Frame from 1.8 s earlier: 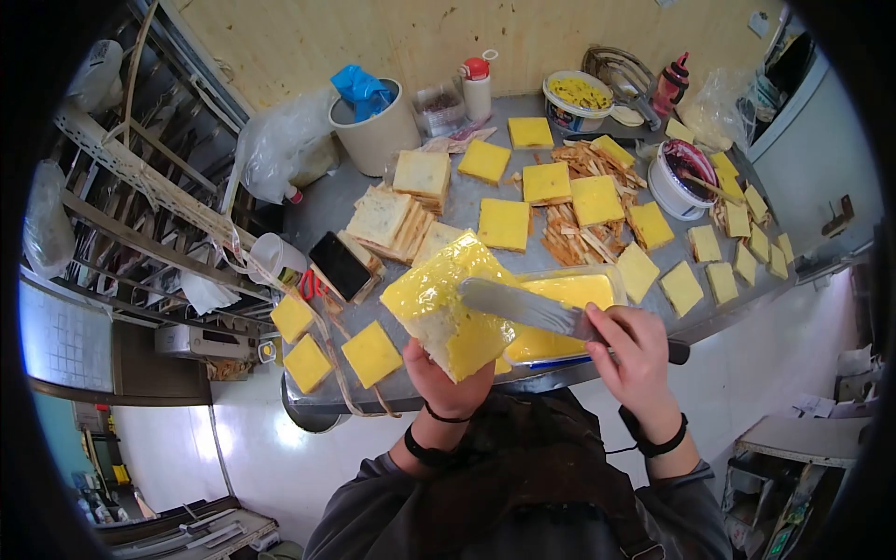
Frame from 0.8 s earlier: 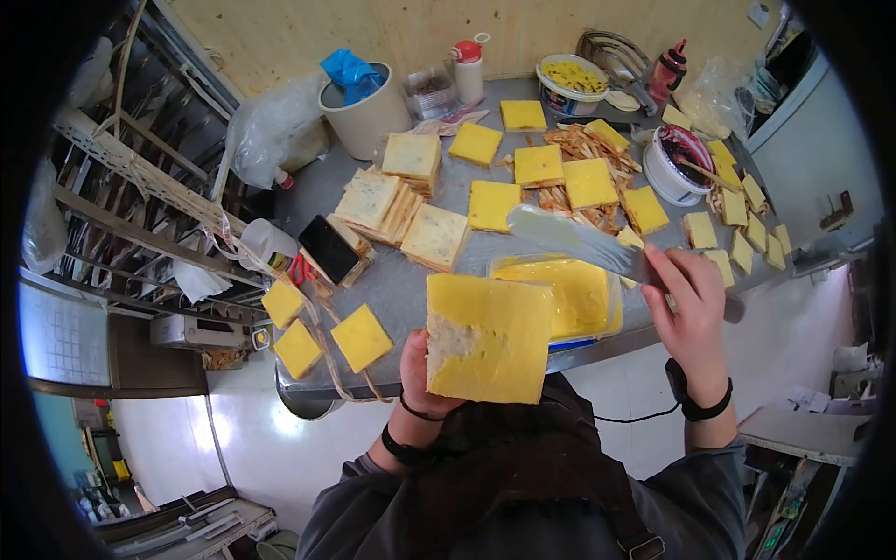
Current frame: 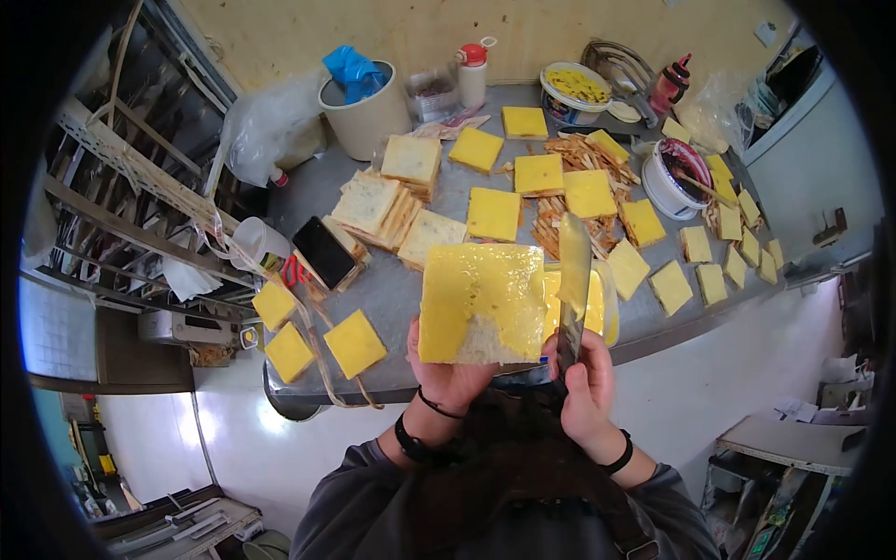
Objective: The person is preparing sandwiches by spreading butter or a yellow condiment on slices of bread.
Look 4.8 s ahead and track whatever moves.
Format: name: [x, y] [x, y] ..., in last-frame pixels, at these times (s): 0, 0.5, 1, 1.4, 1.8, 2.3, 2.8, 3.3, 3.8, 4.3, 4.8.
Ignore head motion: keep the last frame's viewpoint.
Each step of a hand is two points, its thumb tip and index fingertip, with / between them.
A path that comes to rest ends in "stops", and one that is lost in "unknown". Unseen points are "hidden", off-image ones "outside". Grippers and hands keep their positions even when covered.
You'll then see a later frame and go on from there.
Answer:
square sandwich coated with yellow spread: [483, 304] [481, 309] [449, 312] [410, 307] [420, 316] [421, 306] [452, 319] [458, 314] [466, 334] [453, 326] [470, 312]
metal spatula with black handle: [571, 314] [589, 286] [532, 327] [566, 352] [546, 341] [528, 392] [550, 331] [527, 362] [545, 313] [588, 357] [640, 396]
left hand: [410, 304]/[460, 266] [415, 299]/[468, 265] [401, 296]/[456, 253] [357, 304]/[404, 250] [374, 305]/[419, 255] [371, 318]/[410, 282] [402, 320]/[445, 286] [412, 319]/[452, 290] [415, 328]/[461, 300] [402, 318]/[446, 284] [425, 304]/[465, 278]
right hand: [576, 371]/[561, 332] [590, 329]/[575, 291] [547, 358]/[562, 325] [583, 378]/[593, 350] [569, 377]/[574, 346] [554, 411]/[554, 380] [572, 355]/[576, 327] [554, 385]/[557, 357] [567, 344]/[569, 313] [593, 370]/[597, 348] [647, 425]/[657, 404]

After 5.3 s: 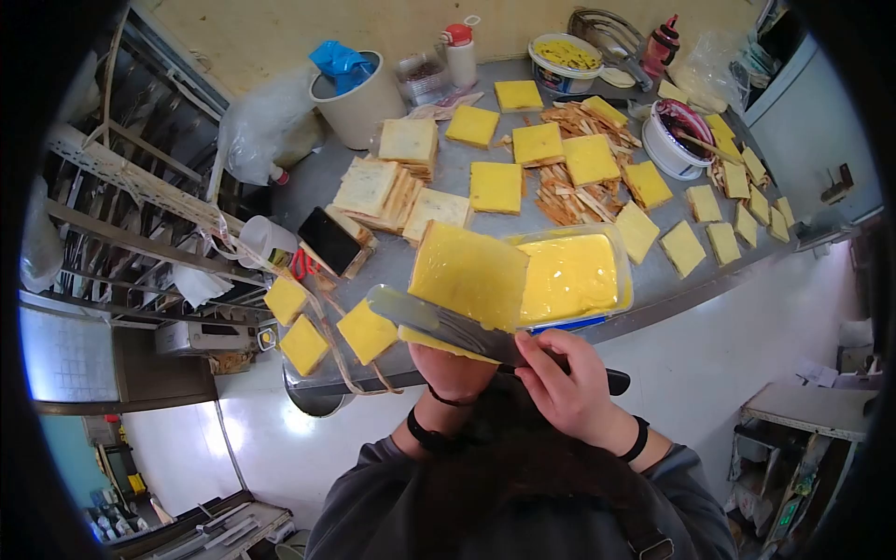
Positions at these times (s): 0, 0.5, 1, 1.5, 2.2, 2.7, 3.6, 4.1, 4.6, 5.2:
square sandwich coated with yellow spread: [465, 290] [455, 311] [476, 272] [490, 259] [463, 258] [477, 274] [464, 287] [430, 313] [418, 320] [427, 309]
metal spatula with black handle: [497, 344] [571, 265] [568, 301] [500, 328] [594, 277] [567, 318] [641, 275] [633, 300] [618, 303] [591, 302]
left hand: [478, 315]/[473, 276] [405, 315]/[439, 268] [410, 273]/[455, 223] [414, 267]/[450, 214] [387, 264]/[428, 211] [450, 272]/[465, 214] [395, 265]/[455, 220] [383, 310]/[411, 284] [369, 322]/[396, 294] [378, 310]/[414, 284]
right hand: [526, 369]/[522, 338] [590, 301]/[595, 267] [602, 358]/[579, 334] [539, 370]/[555, 359] [611, 337]/[618, 331] [605, 346]/[611, 326] [666, 302]/[671, 289] [641, 305]/[633, 298] [618, 309]/[613, 305] [605, 300]/[594, 302]

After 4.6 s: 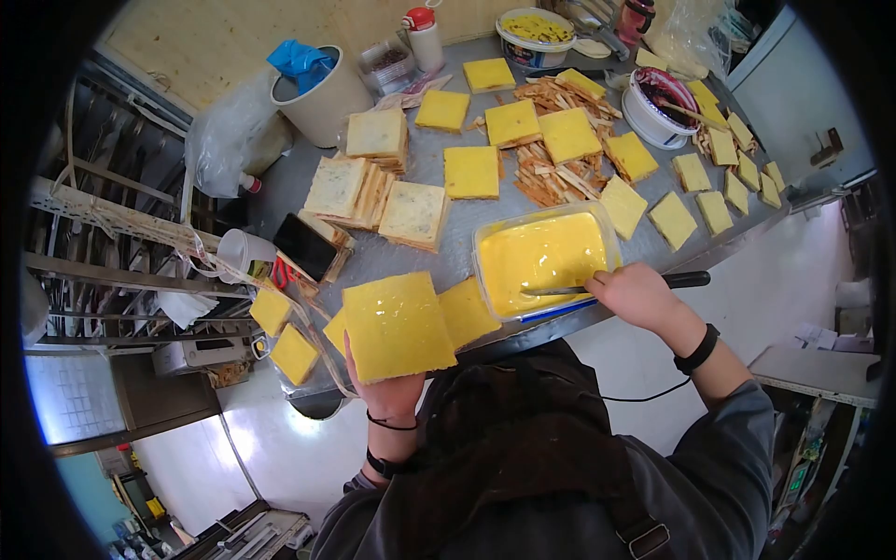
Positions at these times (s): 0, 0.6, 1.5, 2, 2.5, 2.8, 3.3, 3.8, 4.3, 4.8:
square sandwich coated with yellow spread: [398, 326] [406, 313] [418, 297] [422, 300] [418, 311] [395, 309] [412, 309] [404, 309] [413, 309] [438, 314]
metal spatula with black handle: [609, 287] [579, 289] [570, 280] [548, 309] [547, 289] [586, 285] [543, 328] [537, 336] [508, 368] [479, 289]
left hand: [348, 333]/[372, 302] [356, 321]/[390, 289] [349, 309]/[394, 269] [353, 313]/[404, 274] [349, 321]/[389, 280] [334, 322]/[368, 279] [344, 324]/[384, 287] [343, 326]/[373, 287] [362, 326]/[391, 290] [383, 321]/[422, 283]
right hand: [609, 294]/[603, 290] [594, 286]/[582, 289] [593, 299]/[583, 285] [577, 321]/[579, 305] [587, 310]/[572, 294] [615, 308]/[606, 289] [578, 340]/[565, 331] [570, 346]/[558, 340] [551, 353]/[540, 353] [538, 320]/[531, 304]

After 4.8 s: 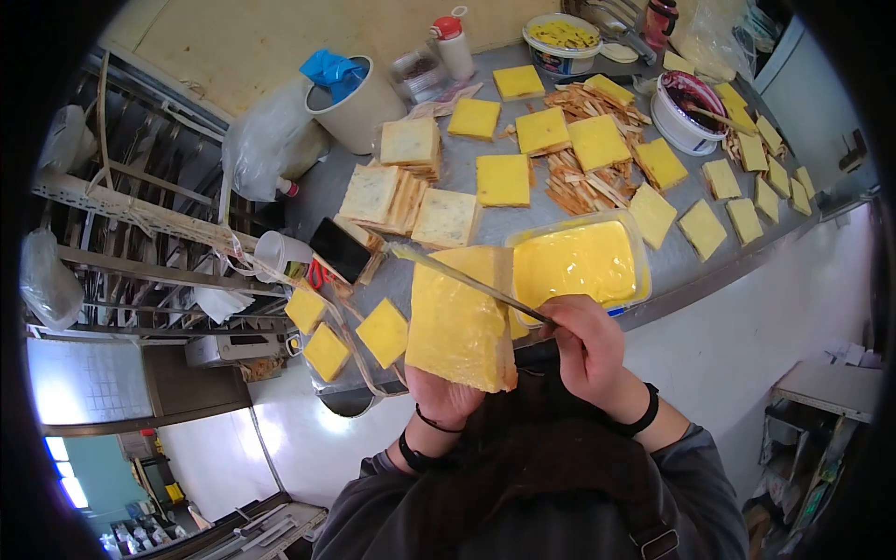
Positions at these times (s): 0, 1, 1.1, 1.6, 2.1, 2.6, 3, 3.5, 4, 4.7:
square sandwich coated with yellow spread: [461, 318] [460, 312] [470, 315] [510, 359] [471, 366] [487, 355] [485, 363] [496, 353] [446, 368] [456, 315]
metal spatula with black handle: [497, 295] [553, 302] [582, 283] [542, 333] [628, 289] [625, 323] [593, 244] [512, 301] [605, 280] [534, 282]
left hand: [408, 323]/[446, 288] [397, 322]/[441, 282] [408, 321]/[459, 285] [409, 324]/[492, 309] [381, 325]/[448, 309] [393, 300]/[475, 304] [406, 300]/[473, 310] [424, 293]/[485, 292] [378, 309]/[427, 308] [377, 318]/[430, 282]
right hand: [554, 327]/[545, 311] [605, 330]/[595, 314] [624, 315]/[613, 295] [602, 320]/[590, 309] [667, 289]/[656, 273] [663, 322]/[648, 311] [650, 254]/[630, 237] [546, 325]/[537, 300] [636, 296]/[630, 281] [577, 307]/[570, 298]

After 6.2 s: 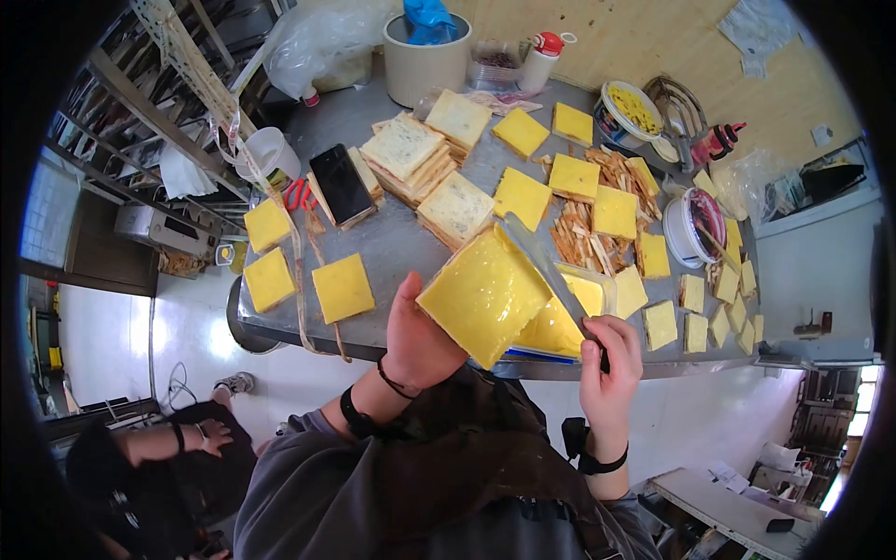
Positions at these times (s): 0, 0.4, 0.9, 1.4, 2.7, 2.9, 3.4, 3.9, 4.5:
square sandwich coated with yellow spread: [486, 297] [475, 287] [481, 283] [471, 273] [491, 321] [493, 314] [530, 305] [524, 315] [507, 300]
metal spatula with black handle: [568, 298] [542, 316] [552, 309] [509, 351] [604, 316] [576, 368] [626, 420] [571, 333] [540, 362]
left hand: [412, 270]/[481, 260] [403, 269]/[471, 255] [405, 269]/[474, 256] [394, 274]/[458, 257] [401, 289]/[482, 284] [407, 282]/[484, 277] [474, 273]/[531, 273] [469, 292]/[524, 289] [443, 288]/[501, 279]
right hand: [589, 341]/[591, 325] [557, 348]/[559, 333] [569, 342]/[571, 325] [531, 378]/[532, 365] [614, 346]/[616, 332] [576, 382]/[580, 371] [623, 446]/[632, 433] [589, 368]/[591, 349] [560, 396]/[567, 380]

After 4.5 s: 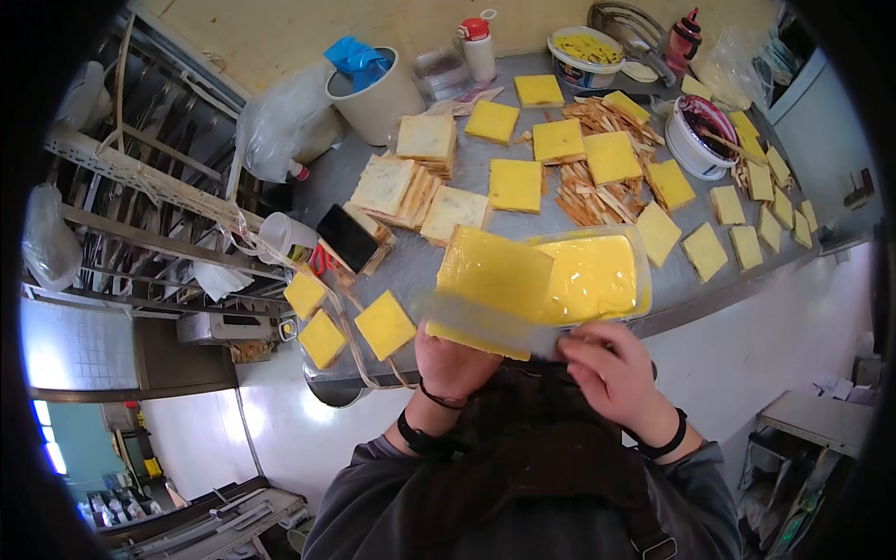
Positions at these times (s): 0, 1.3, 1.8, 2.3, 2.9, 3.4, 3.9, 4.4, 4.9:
square sandwich coated with yellow spread: [490, 291] [511, 342] [498, 356] [463, 338] [493, 356] [502, 338] [480, 325] stops
metal spatula with black handle: [535, 340] [617, 263] [548, 343] [622, 333] [617, 282] [546, 277] [546, 318] [578, 324] [561, 326]
left hand: [429, 300]/[474, 275] [467, 304]/[511, 290] [499, 337]/[525, 309] [461, 329]/[496, 301] [486, 324]/[537, 323] [507, 309]/[538, 307] [461, 301]/[500, 292] [445, 298]/[484, 283] [441, 307]/[478, 283]
right hand: [571, 368]/[565, 351] [646, 295]/[645, 274] [590, 344]/[580, 329] [651, 346]/[647, 328] [653, 297]/[646, 283] [588, 305]/[578, 296] [586, 337]/[577, 330] [617, 339]/[607, 330] [595, 343]/[591, 327]

